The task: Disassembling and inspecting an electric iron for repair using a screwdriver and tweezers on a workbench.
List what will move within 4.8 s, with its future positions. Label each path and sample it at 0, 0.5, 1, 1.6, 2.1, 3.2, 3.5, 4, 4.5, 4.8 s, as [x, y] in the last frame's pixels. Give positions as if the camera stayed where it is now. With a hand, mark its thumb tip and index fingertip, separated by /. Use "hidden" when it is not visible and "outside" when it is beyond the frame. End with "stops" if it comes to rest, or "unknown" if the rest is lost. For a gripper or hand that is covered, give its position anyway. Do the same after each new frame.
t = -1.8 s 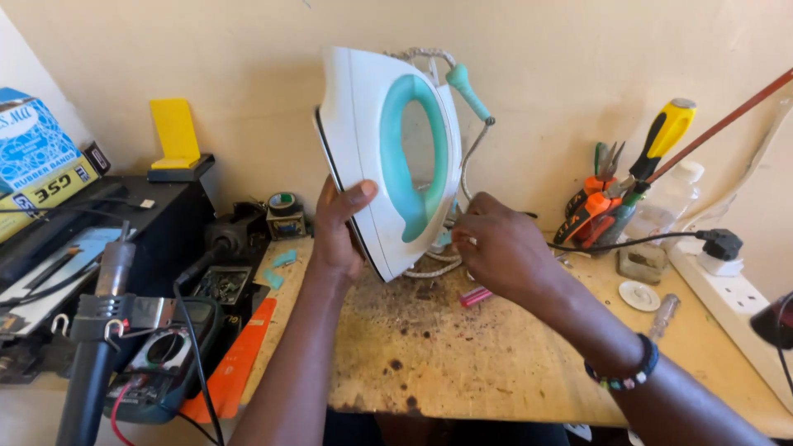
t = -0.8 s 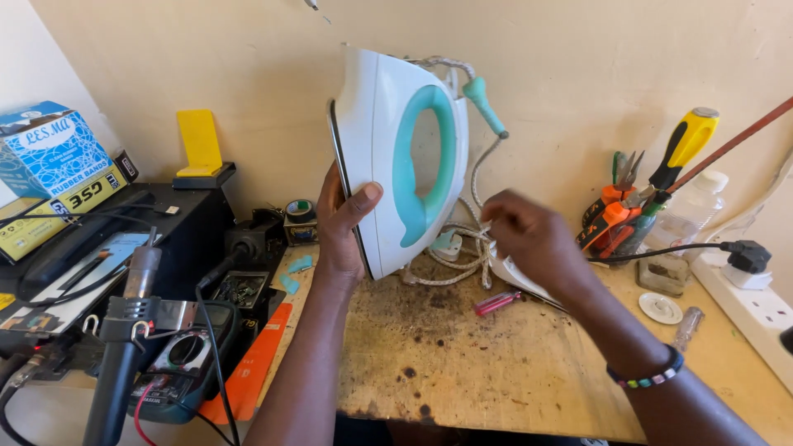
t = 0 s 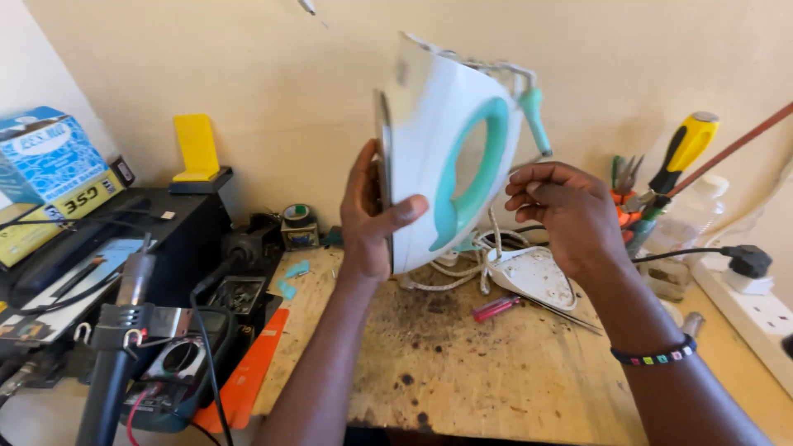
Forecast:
white and teal electric iron: [444, 155] [416, 193] [405, 238] [417, 261] [446, 271] [411, 251] stops
metal tweezers: [564, 316] [564, 316] [564, 316] [564, 316] [564, 316] [564, 316] [564, 316] [564, 316] [586, 318] [545, 250]
left hand: [436, 198]/[379, 134] [388, 217]/[389, 167] [295, 175]/[312, 167] [318, 203]/[333, 213] [456, 250]/[435, 212] [508, 196]/[505, 193] [485, 181]/[497, 183] [499, 176]/[511, 168] [406, 149]/[411, 136] [418, 157]/[425, 143]
right hand: [531, 186]/[519, 173] [449, 196]/[457, 187] [422, 220]/[435, 202] [453, 212]/[443, 213] [516, 228]/[504, 221] [513, 193]/[522, 156] [518, 209]/[520, 152] [527, 201]/[528, 142] [541, 294]/[533, 299] [543, 217]/[540, 214]

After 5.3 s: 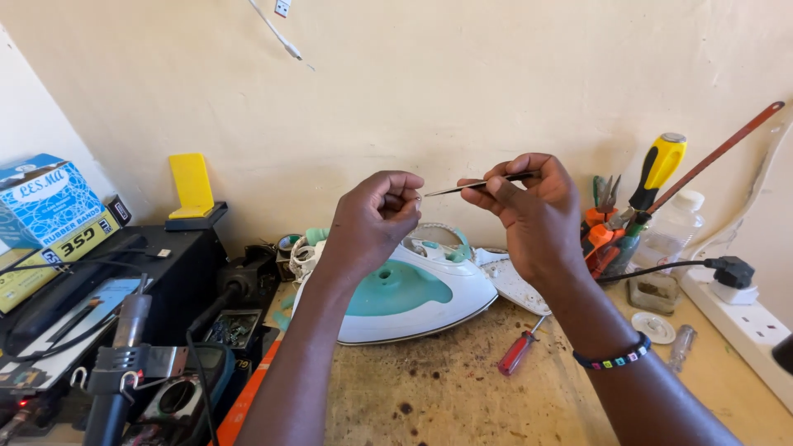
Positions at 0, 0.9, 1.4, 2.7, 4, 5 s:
metal tweezers: [477, 185] [477, 198] [475, 201] [487, 191] [484, 216] [463, 225]
tiny screw: [420, 196] [426, 213] [427, 214] [433, 212] [430, 208] [429, 216]
left hand: [415, 208]/[420, 187] [418, 213]/[429, 195] [418, 213]/[431, 198] [419, 216]/[435, 202] [422, 214]/[436, 198] [418, 215]/[428, 214]
right hand: [493, 180]/[513, 167] [491, 192]/[499, 164] [488, 193]/[500, 159] [461, 202]/[479, 188] [450, 214]/[465, 208] [473, 227]/[459, 216]

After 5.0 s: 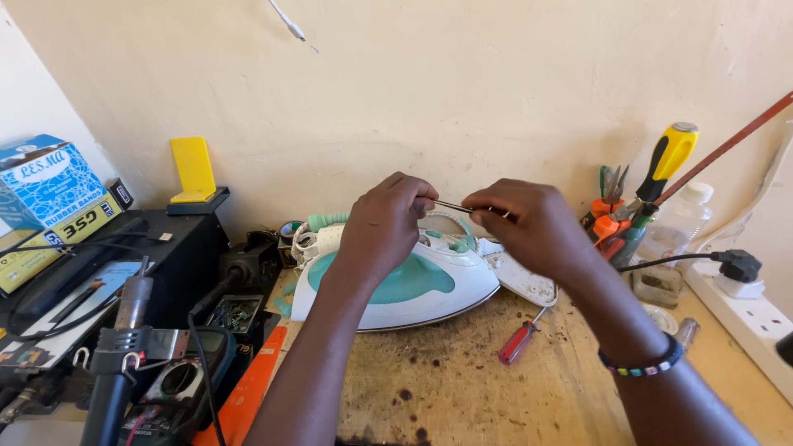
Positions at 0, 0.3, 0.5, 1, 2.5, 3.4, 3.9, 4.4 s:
white and teal electric iron: [396, 280] [396, 280] [396, 280] [387, 267] stops
metal tweezers: [471, 209] [468, 209] [471, 206] [483, 220] [482, 236] [476, 231] stops
tiny screw: [435, 202] [435, 201] [437, 195] [452, 207] [447, 231] hidden hidden hidden
left hand: [423, 201]/[434, 201] [427, 201]/[433, 197] [439, 213]/[431, 197] [422, 265]/[422, 231] [432, 243]/[456, 234] [435, 225]/[442, 229] [436, 230]/[441, 230] [443, 235]/[447, 236]
right hand: [479, 214]/[465, 203] [476, 207]/[458, 203] [484, 206]/[468, 202] [499, 219]/[486, 212] [490, 233]/[477, 231] [487, 229]/[476, 227] [494, 219]/[483, 222] [497, 216]/[481, 224]

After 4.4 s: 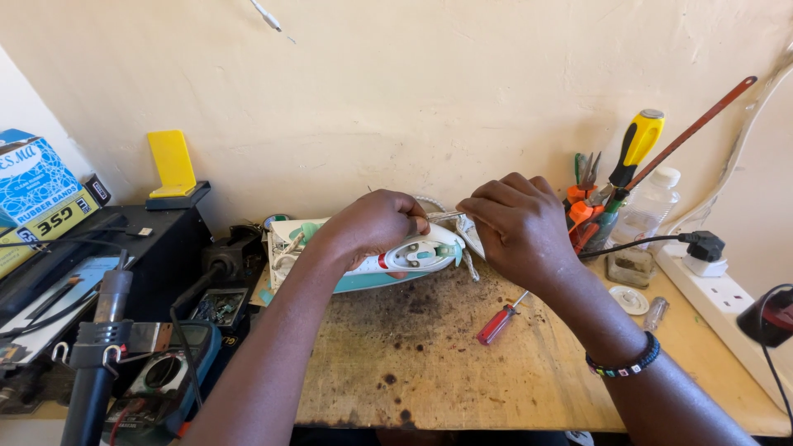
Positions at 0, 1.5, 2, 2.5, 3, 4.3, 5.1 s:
metal tweezers: [451, 214] [455, 215] [454, 216] [452, 215] [452, 216] [445, 249] [438, 246]
right hand: [474, 203]/[459, 212] [479, 204]/[469, 216] [481, 203]/[467, 216] [473, 207]/[463, 216] [476, 205]/[468, 216] [469, 256]/[467, 262] [454, 259]/[453, 261]

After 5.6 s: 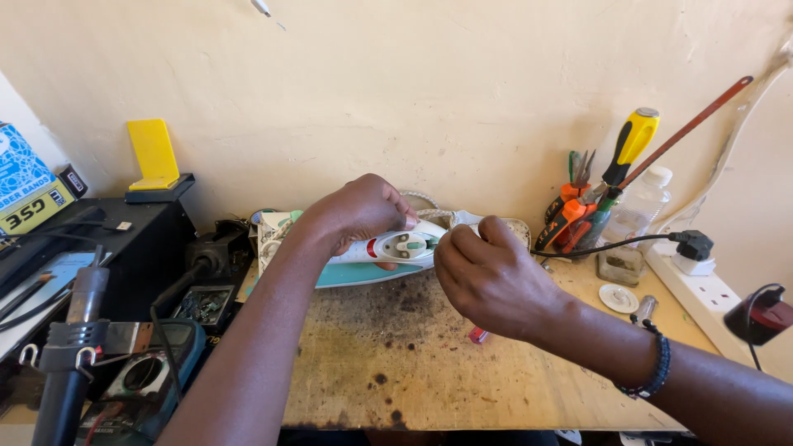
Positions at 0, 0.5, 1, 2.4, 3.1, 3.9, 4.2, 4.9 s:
white and teal electric iron: [356, 249] [363, 247] [371, 250] [374, 247] [344, 213] [432, 132] [507, 162] [508, 157]
metal tweezers: [434, 244] [458, 238] hidden [574, 279] stops
left hand: [412, 226]/[421, 230] [412, 224]/[414, 228] [416, 238]/[419, 235] [390, 173]/[391, 173] [195, 190]/[237, 178] [422, 219]/[373, 98] [458, 227]/[507, 126] [460, 209]/[494, 104]
right hand: [445, 254]/[452, 264] [492, 243]/[478, 245] [520, 211]/[505, 213] [421, 268]/[415, 217] [418, 262]/[426, 216] [413, 247]/[403, 215] [411, 246]/[401, 230] [429, 218]/[412, 218]

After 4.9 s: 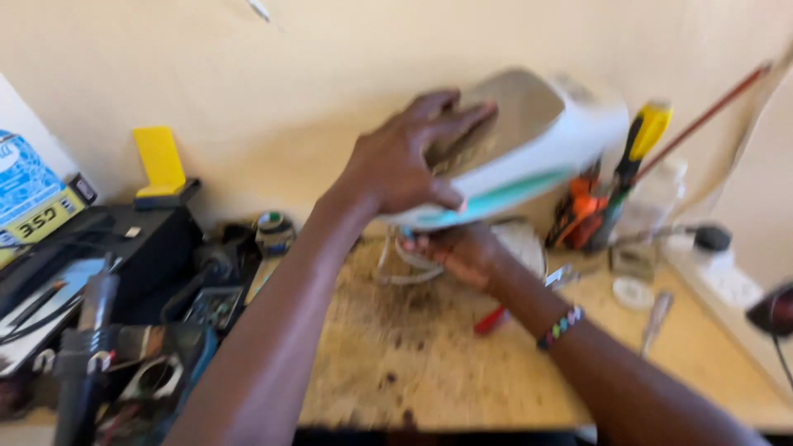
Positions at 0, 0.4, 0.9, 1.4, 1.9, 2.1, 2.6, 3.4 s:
white and teal electric iron: [502, 155] [437, 139] [332, 189] [359, 224] [369, 235] [365, 249] stops
left hand: [454, 210]/[486, 101] [413, 213]/[390, 102] [346, 245]/[303, 182] [372, 266]/[355, 217] [371, 251]/[373, 268] [368, 261]/[375, 293] [432, 278]/[434, 285] [484, 236]/[498, 229]
right hand: [426, 217]/[409, 219] [428, 247]/[410, 222] [446, 266]/[417, 226] [425, 287]/[423, 240] [433, 284]/[428, 232] [436, 284]/[430, 236] [480, 225]/[460, 208] [495, 228]/[494, 179]

